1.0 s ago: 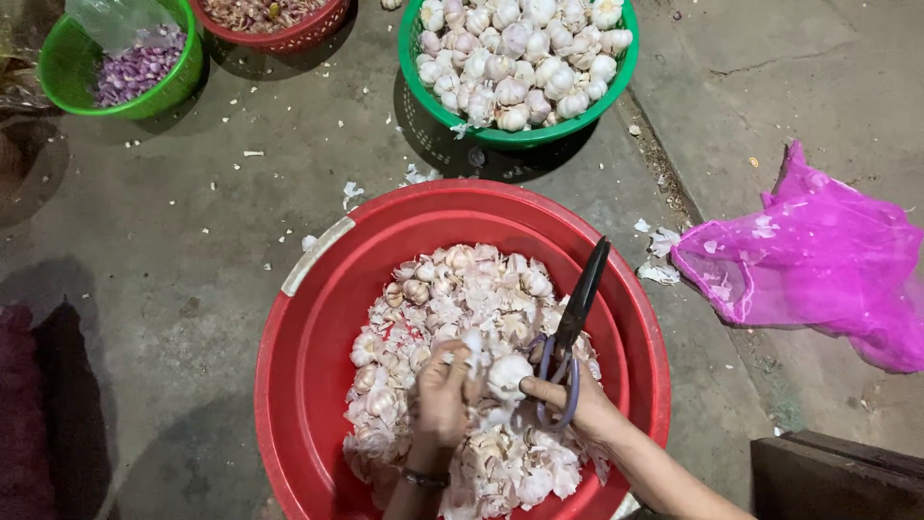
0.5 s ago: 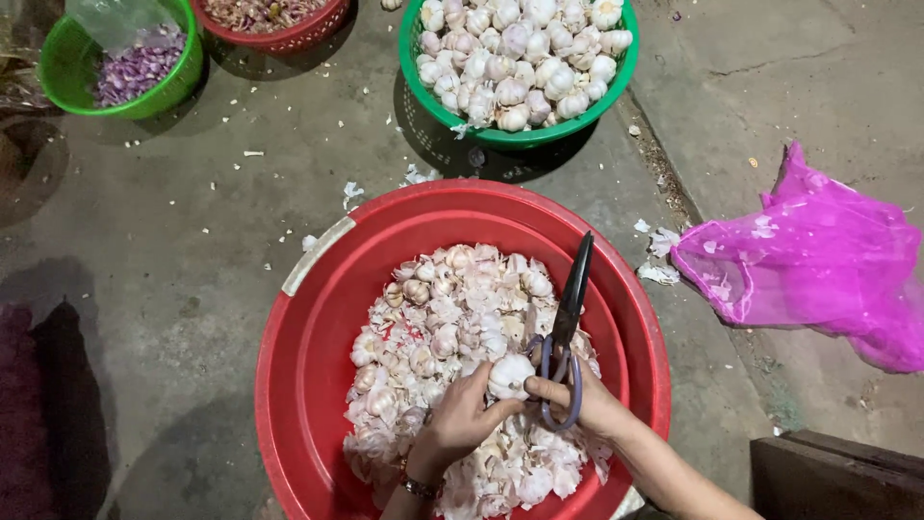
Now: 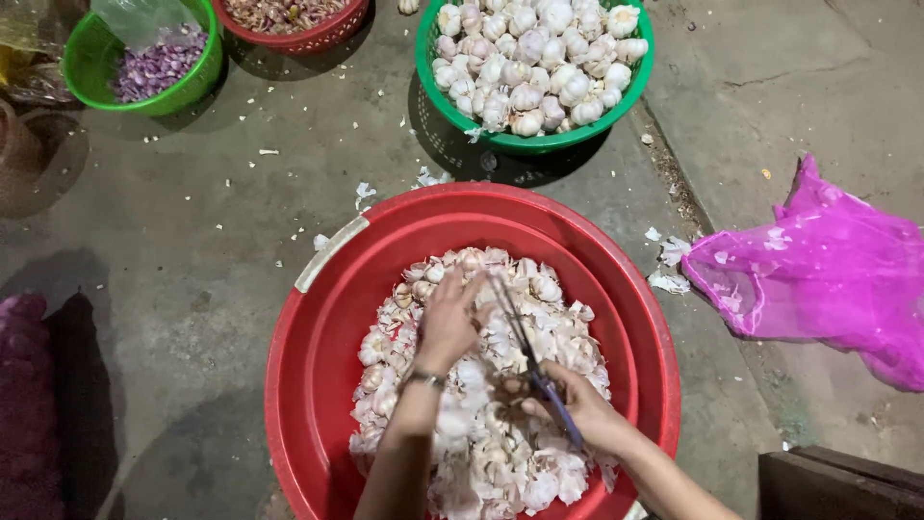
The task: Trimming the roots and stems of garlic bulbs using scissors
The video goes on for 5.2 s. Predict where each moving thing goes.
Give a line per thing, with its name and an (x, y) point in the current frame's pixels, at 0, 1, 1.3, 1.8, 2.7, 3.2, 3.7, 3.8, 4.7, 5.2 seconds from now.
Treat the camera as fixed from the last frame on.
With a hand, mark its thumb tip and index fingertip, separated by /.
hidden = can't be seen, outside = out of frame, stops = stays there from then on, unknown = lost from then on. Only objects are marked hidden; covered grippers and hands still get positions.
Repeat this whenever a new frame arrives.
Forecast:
black scissors with purple handles: (534, 368) (591, 330) (584, 332) (574, 333) (585, 342) (588, 352) (591, 335) (589, 334) (551, 351) (560, 342)
white garlic bulb: hidden (480, 303) (480, 303) (486, 324) (525, 369) (526, 370) (529, 376) (525, 375) (478, 351) (529, 376)
left hand: (492, 306)/(486, 276) (402, 403)/(402, 383) (461, 316)/(462, 307) (492, 322)/(500, 317) (526, 392)/(531, 343) (511, 391)/(520, 388) (509, 384)/(515, 341) (510, 390)/(521, 349) (458, 342)/(493, 333) (515, 374)/(531, 352)
right hand: (526, 409)/(522, 389) (555, 366)/(559, 353) (551, 368)/(558, 354) (544, 373)/(551, 359) (534, 389)/(543, 356) (533, 395)/(541, 357) (548, 370)/(548, 361) (547, 368)/(548, 363) (533, 381)/(543, 371) (544, 390)/(549, 366)

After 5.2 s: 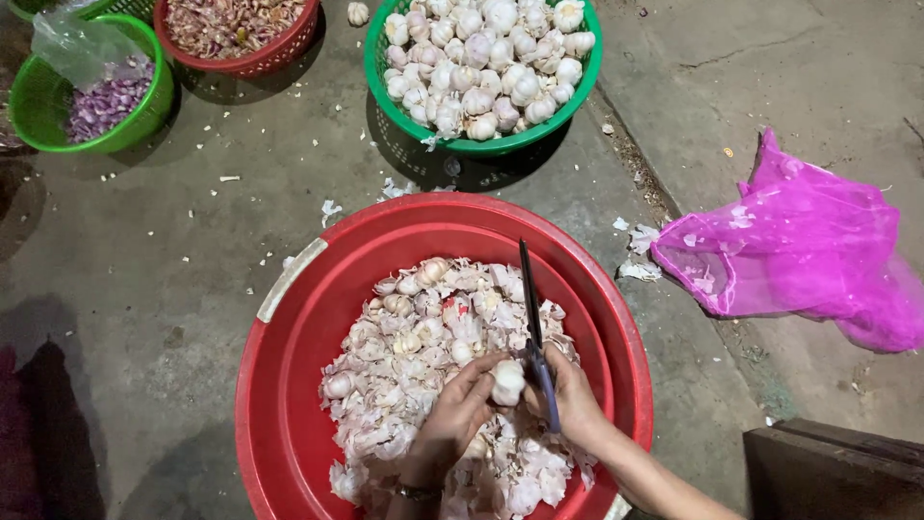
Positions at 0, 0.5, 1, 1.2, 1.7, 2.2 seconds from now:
black scissors with purple handles: (536, 344) (549, 334) (541, 333) (546, 330) (517, 354) (524, 361)
white garlic bulb: (507, 381) (503, 368) (508, 390) (502, 381) (456, 354) (288, 375)
left hand: (491, 381)/(507, 358) (496, 382)/(494, 340) (489, 382)/(510, 359) (483, 377)/(503, 351) (449, 367)/(447, 326) (289, 398)/(269, 357)

